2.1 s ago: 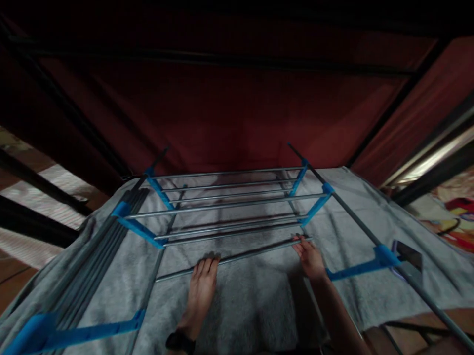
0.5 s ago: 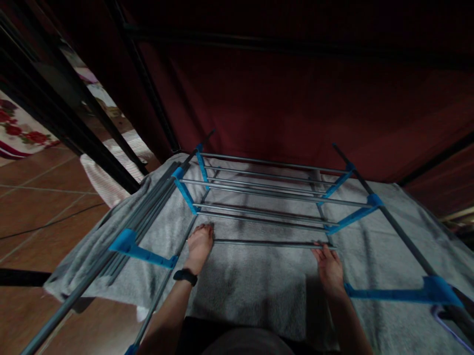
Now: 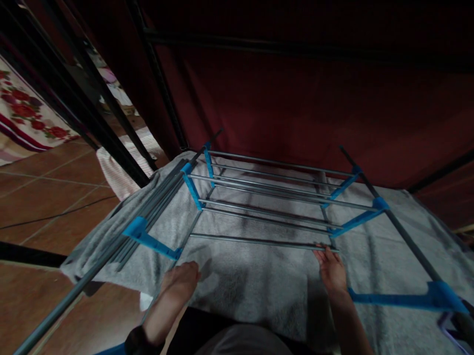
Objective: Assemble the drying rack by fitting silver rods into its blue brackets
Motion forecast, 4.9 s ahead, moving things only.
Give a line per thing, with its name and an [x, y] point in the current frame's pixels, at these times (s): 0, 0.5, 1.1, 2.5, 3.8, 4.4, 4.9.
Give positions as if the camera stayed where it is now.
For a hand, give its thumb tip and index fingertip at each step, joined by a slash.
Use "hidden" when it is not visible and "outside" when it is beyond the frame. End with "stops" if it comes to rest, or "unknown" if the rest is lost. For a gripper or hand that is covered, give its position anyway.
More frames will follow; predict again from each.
silver rod: hidden hidden [253, 238] [268, 233] [257, 235] stops
left hand: [198, 272]/[195, 278] [201, 261]/[205, 256] [231, 241]/[237, 234] [234, 238]/[237, 235] [232, 233]/[238, 233] [232, 236]/[237, 231] [228, 231]/[235, 232]

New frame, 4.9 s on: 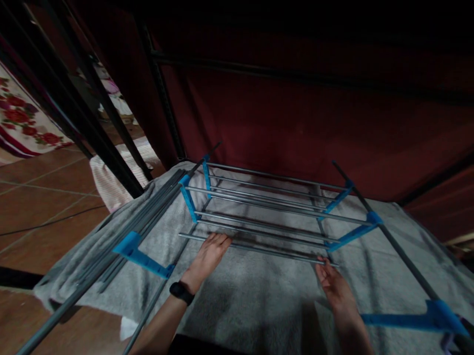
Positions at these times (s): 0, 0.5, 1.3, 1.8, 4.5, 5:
right hand: [325, 264]/[328, 263] [324, 259]/[330, 262] [321, 252]/[322, 252] [323, 249]/[324, 252] [302, 274]/[302, 262] [303, 274]/[302, 261]

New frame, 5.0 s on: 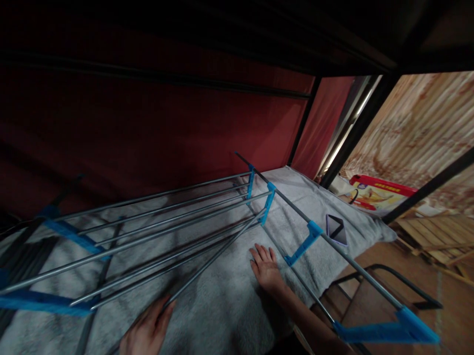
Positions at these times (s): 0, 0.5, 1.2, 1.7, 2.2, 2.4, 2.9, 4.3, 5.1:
silver rod: [205, 267] [205, 266] [206, 267] [205, 261] [201, 259] [200, 258] [199, 257] [192, 254] [184, 251]
left hand: [168, 307]/[170, 300] [168, 308]/[171, 302] [174, 301]/[174, 295] [175, 295]/[173, 289] [172, 292]/[171, 284] [171, 291]/[169, 283] [169, 288]/[168, 280] [163, 280]/[163, 270] [159, 262]/[162, 254]
right hand: [253, 262]/[249, 251] [255, 258]/[250, 251] [250, 236]/[250, 233] [246, 230]/[245, 231] [246, 233]/[244, 230] [247, 232]/[245, 229] [245, 229]/[245, 229] [248, 229]/[247, 225] [261, 234]/[260, 229]

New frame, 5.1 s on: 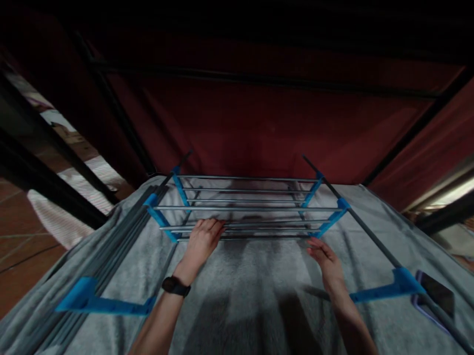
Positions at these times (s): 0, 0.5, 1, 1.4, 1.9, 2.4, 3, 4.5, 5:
left hand: [224, 228]/[226, 223] [225, 229]/[227, 223] [221, 232]/[227, 226] [221, 233]/[228, 229] [209, 233]/[213, 229] [208, 233]/[214, 228] [170, 235]/[157, 230] unknown
right hand: [313, 248]/[312, 242] [304, 245]/[300, 238] [269, 246]/[256, 233] [250, 231]/[243, 224] [250, 231]/[245, 228] [232, 235]/[221, 228] [230, 233]/[218, 227] stops

